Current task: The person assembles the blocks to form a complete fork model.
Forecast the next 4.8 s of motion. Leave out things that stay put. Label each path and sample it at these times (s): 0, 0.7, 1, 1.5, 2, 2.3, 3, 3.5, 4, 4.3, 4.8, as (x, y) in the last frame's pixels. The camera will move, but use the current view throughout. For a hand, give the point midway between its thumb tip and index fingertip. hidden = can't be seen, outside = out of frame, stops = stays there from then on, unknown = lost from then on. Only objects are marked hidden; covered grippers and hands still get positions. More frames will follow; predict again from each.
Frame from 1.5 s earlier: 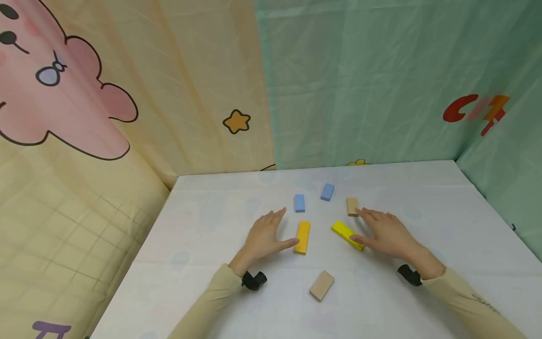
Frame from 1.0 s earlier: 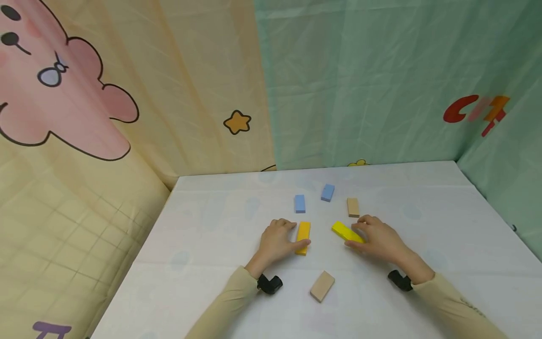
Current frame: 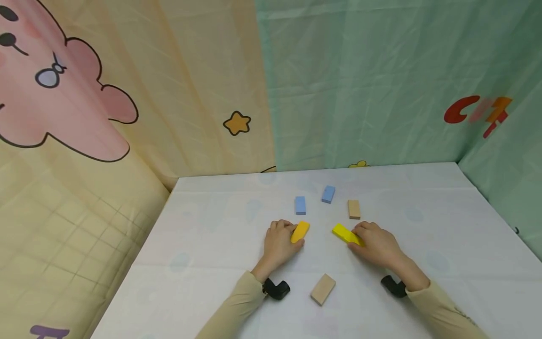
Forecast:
long orange block: (298, 235) (294, 233) (294, 233) (302, 243) (318, 244) stops
long yellow block: (349, 236) (350, 236) (349, 238) (348, 237) (349, 229) (349, 229) (349, 228) (345, 227) (332, 221) (325, 220) (323, 220)
left hand: (298, 234) (298, 232) (299, 234) (303, 236) (314, 236) (315, 236) (317, 239) (320, 255) stops
right hand: (351, 242) (352, 240) (353, 242) (352, 240) (351, 233) (351, 233) (352, 232) (348, 231) (335, 221) (328, 220) (325, 219)

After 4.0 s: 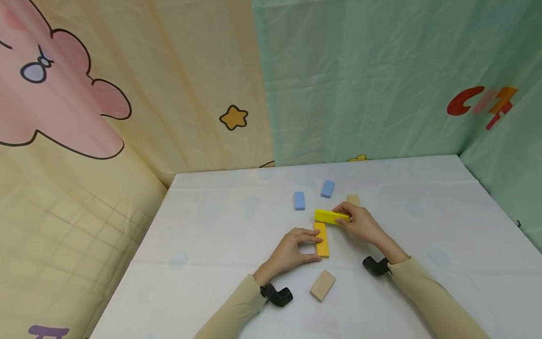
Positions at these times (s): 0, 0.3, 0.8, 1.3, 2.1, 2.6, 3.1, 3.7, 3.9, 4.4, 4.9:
long yellow block: (332, 218) (325, 217) (322, 217) stops
right hand: (334, 218) (327, 216) (325, 215) (327, 216) (325, 217) (326, 217) (327, 218) (328, 222) (331, 232) (332, 266) (324, 282)

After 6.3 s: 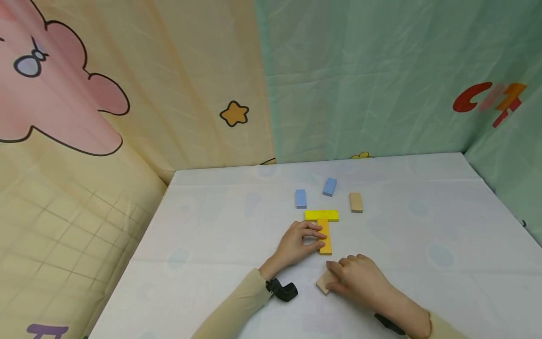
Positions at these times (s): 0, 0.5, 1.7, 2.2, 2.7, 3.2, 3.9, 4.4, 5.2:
plain wooden block: (329, 281) (329, 279) (329, 273) (328, 270) stops
left hand: (323, 242) (323, 242) (323, 242) (323, 242) (323, 242) (323, 242) (324, 242) (322, 249) (327, 257)
right hand: (329, 279) (325, 283) (329, 279) (328, 277) (327, 273) (328, 273) (326, 270) (333, 265) (333, 264)

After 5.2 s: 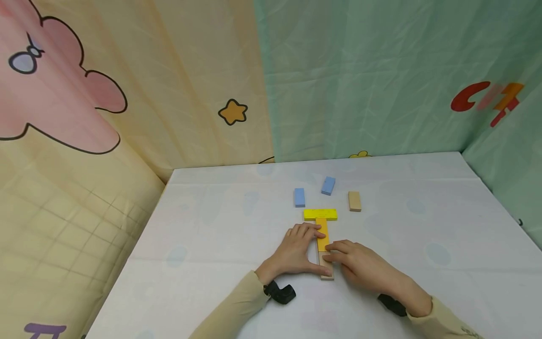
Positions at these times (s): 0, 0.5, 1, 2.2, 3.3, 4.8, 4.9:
right hand: (331, 263) (330, 262) (333, 254) (350, 210) (352, 202) (352, 207) (352, 207)

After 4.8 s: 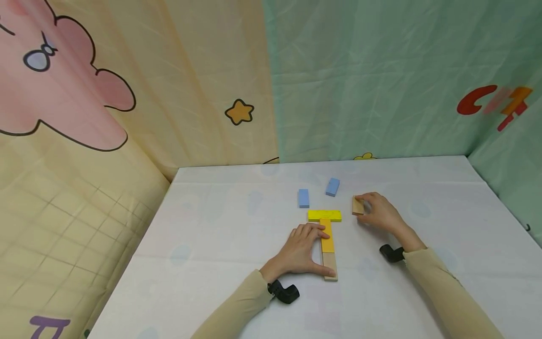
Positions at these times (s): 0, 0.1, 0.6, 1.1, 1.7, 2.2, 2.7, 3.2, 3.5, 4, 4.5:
plain wooden block: (358, 205) (358, 206) (357, 207) (352, 206) (347, 204) (345, 203) (344, 202) (344, 203) (342, 201) stops
right hand: (357, 208) (357, 208) (358, 210) (354, 209) (348, 207) (347, 206) (346, 205) (346, 203) (345, 202) stops

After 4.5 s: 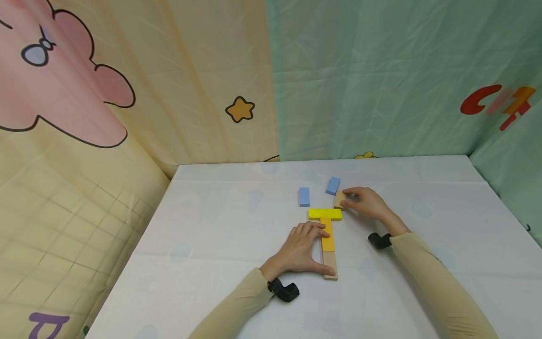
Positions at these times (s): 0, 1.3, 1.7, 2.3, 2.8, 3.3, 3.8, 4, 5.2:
right hand: (342, 199) (340, 199) (340, 199) (339, 199) (338, 199) (338, 199) (340, 191) (338, 188) (327, 186)

